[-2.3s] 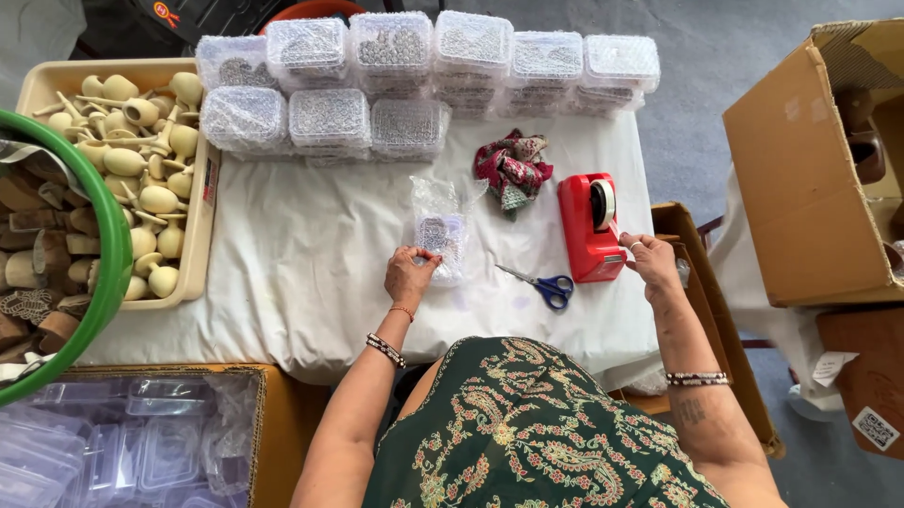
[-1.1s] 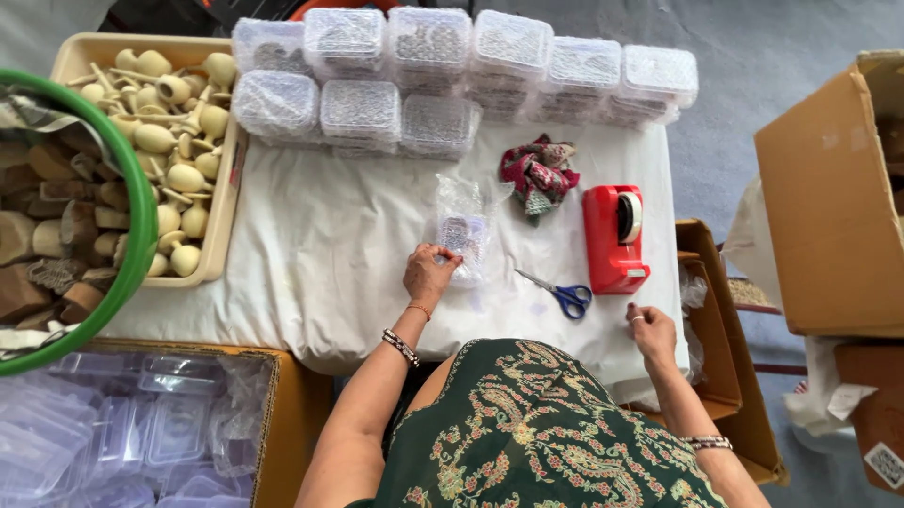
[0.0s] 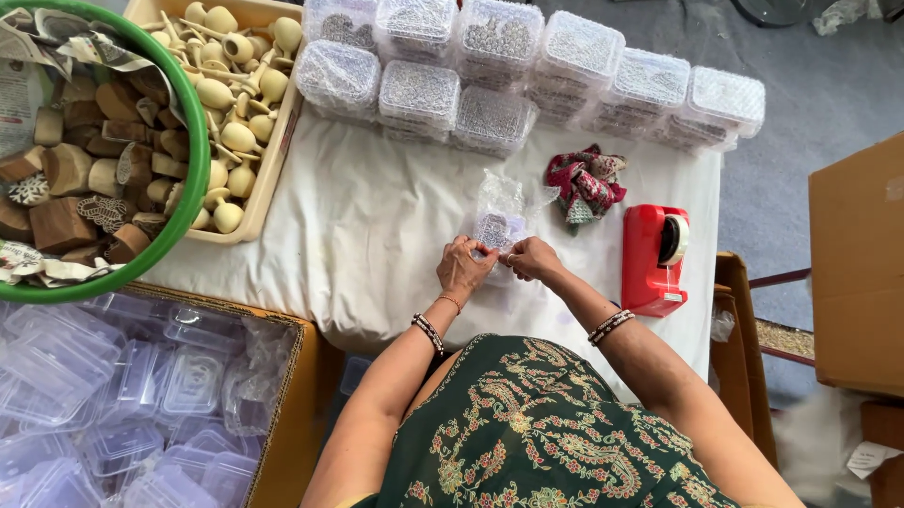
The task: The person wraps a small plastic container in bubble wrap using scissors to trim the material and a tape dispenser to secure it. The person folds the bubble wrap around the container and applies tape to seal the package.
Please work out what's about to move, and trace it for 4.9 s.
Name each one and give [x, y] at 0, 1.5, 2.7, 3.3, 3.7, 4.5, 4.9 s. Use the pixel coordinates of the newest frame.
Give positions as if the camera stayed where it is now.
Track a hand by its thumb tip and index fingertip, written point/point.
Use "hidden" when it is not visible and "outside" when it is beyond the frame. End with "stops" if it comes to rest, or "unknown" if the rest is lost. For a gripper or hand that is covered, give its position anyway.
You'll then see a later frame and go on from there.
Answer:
small plastic container in bubble wrap: [497, 237] [499, 238] [501, 255] stops
left hand: [496, 254]/[487, 257] [496, 252]/[484, 255] [511, 279]/[514, 257] [521, 266]/[518, 238] stops
right hand: [499, 257]/[513, 268] [514, 269]/[515, 264] [518, 292]/[527, 292] [611, 266]/[610, 263] [667, 281]/[666, 285] [665, 316]/[656, 320] [663, 328]/[657, 341]

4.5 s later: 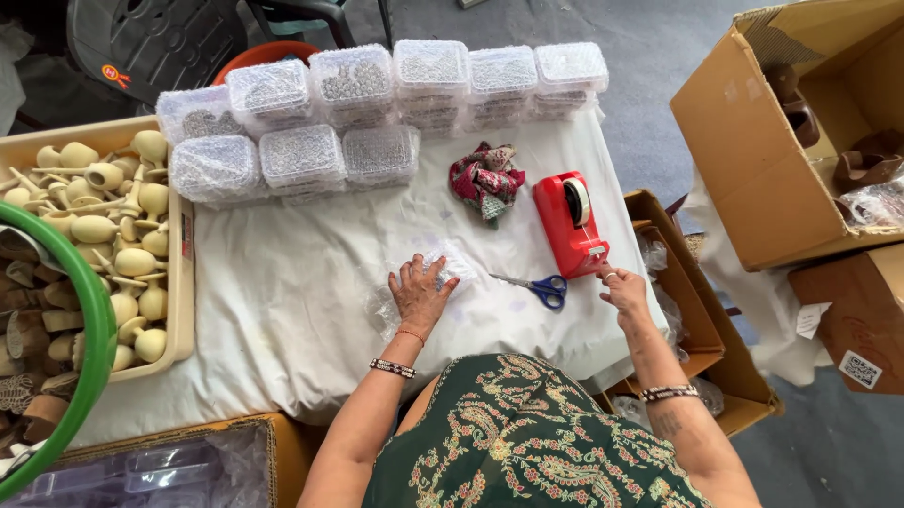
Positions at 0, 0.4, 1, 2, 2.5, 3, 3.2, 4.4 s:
left hand: [456, 282]/[442, 259] [457, 281]/[443, 259] [447, 278]/[444, 257] [448, 277]/[441, 266] [447, 277]/[440, 265] [442, 275]/[437, 257] [441, 276]/[437, 257] [464, 321]/[464, 312]
right hand: [603, 267]/[598, 274] [608, 277]/[608, 291] [455, 273]/[456, 283] [453, 287]/[466, 303] [461, 292]/[460, 297] [471, 276]/[467, 278] [481, 285]/[482, 276] [482, 324]/[470, 314]

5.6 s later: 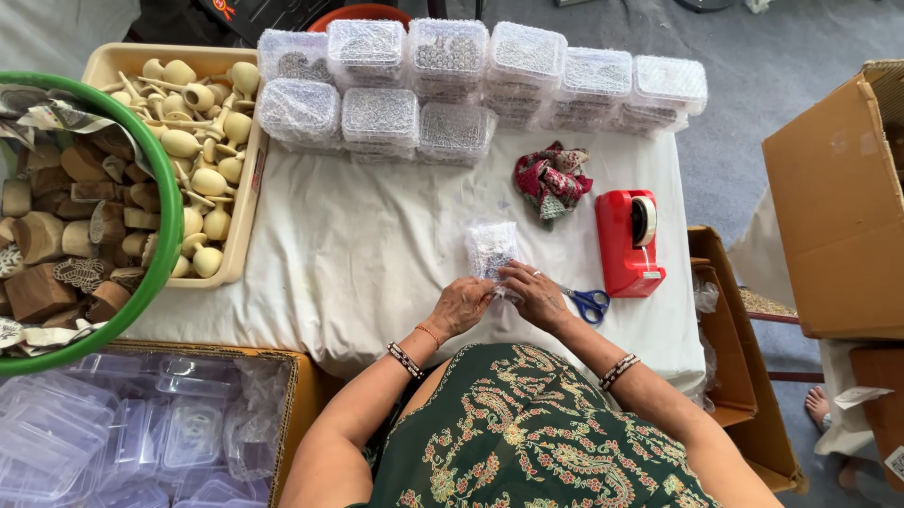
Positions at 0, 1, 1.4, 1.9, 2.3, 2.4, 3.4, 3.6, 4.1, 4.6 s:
left hand: [492, 293]/[492, 289] [491, 273]/[483, 259] [494, 279]/[479, 273] [495, 272]/[481, 273] [495, 275]/[480, 275] [495, 277]/[481, 276] [490, 273]/[477, 274] stops
right hand: [510, 297]/[500, 282] [496, 283]/[503, 263] [495, 278]/[514, 234] [500, 281]/[517, 252] [558, 325]/[578, 307] [620, 367]/[636, 362] [558, 323]/[553, 328] [513, 276]/[515, 273] [495, 264]/[490, 258] [497, 263]/[494, 259]

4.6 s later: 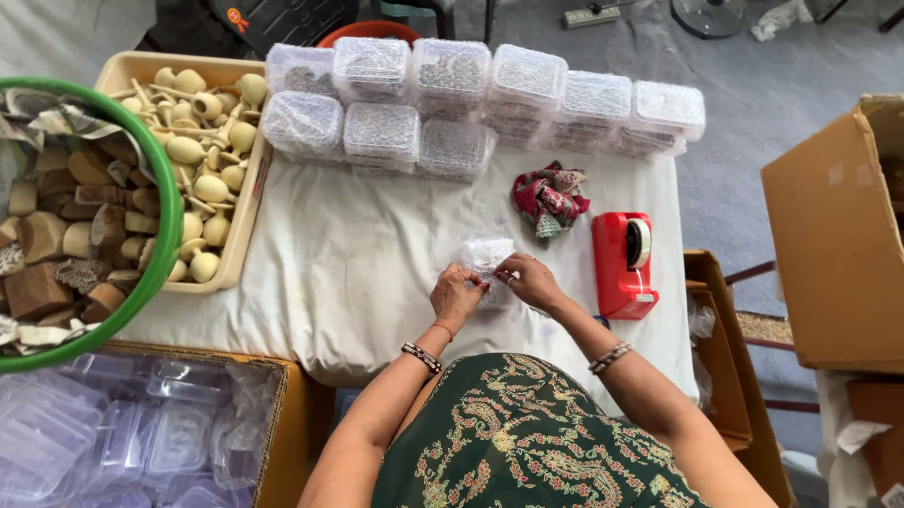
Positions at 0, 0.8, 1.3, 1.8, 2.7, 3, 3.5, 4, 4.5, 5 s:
right hand: [502, 280]/[499, 275] [637, 286]/[635, 289] [656, 283]/[649, 285] [644, 318]/[637, 323] [625, 332]/[623, 338] [530, 305]/[532, 306] [498, 292]/[499, 289] [497, 279]/[495, 288] [501, 273]/[499, 283] [505, 280]/[503, 292]

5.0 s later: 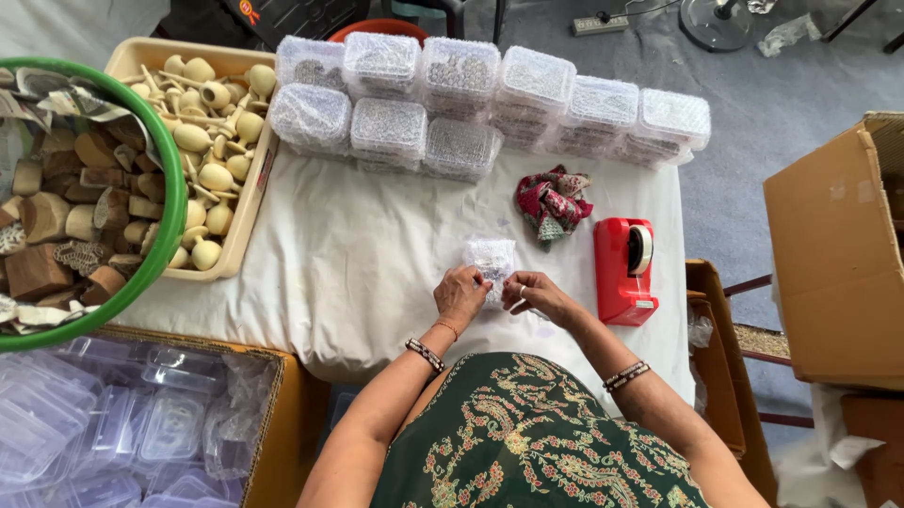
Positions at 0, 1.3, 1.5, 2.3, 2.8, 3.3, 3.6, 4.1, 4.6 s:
left hand: [491, 286]/[480, 286] [523, 287]/[526, 286] [519, 281]/[517, 283] [485, 280]/[487, 287] [510, 304]/[506, 304] [450, 329]/[462, 301] [491, 336]/[495, 321] [497, 313]/[496, 314] [491, 281]/[490, 276]
right hand: [508, 283]/[505, 294] [563, 270]/[528, 278] [565, 280]/[520, 265] [540, 302]/[540, 285] [538, 298]/[532, 305] [532, 325]/[530, 330] [510, 321]/[507, 327] [518, 311]/[511, 315] [507, 310]/[508, 306]

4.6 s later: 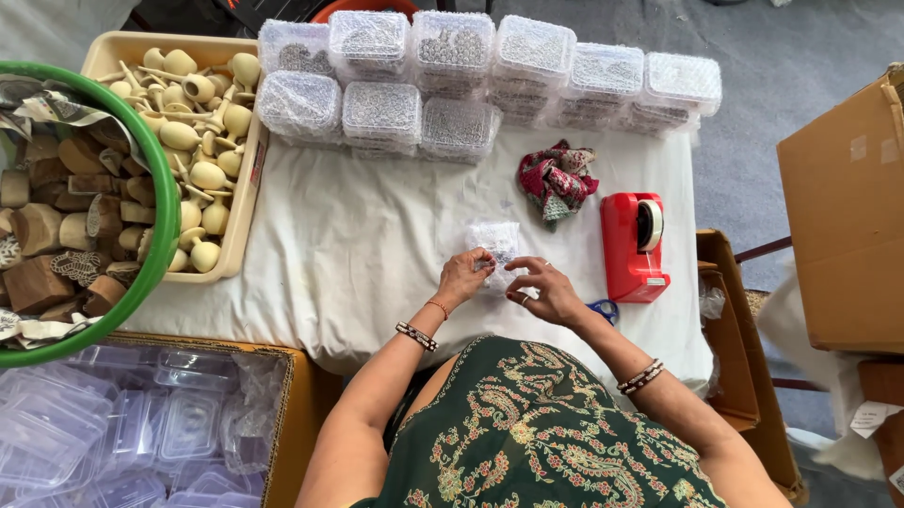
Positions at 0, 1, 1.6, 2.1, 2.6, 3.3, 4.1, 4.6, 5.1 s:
right hand: [510, 297]/[511, 293] [507, 284]/[507, 280] [507, 277]/[504, 279] [504, 274]/[501, 281] [503, 281]/[499, 285] [512, 270]/[506, 275] [514, 266]/[508, 271] [543, 243]/[536, 249] [512, 267]/[508, 271]

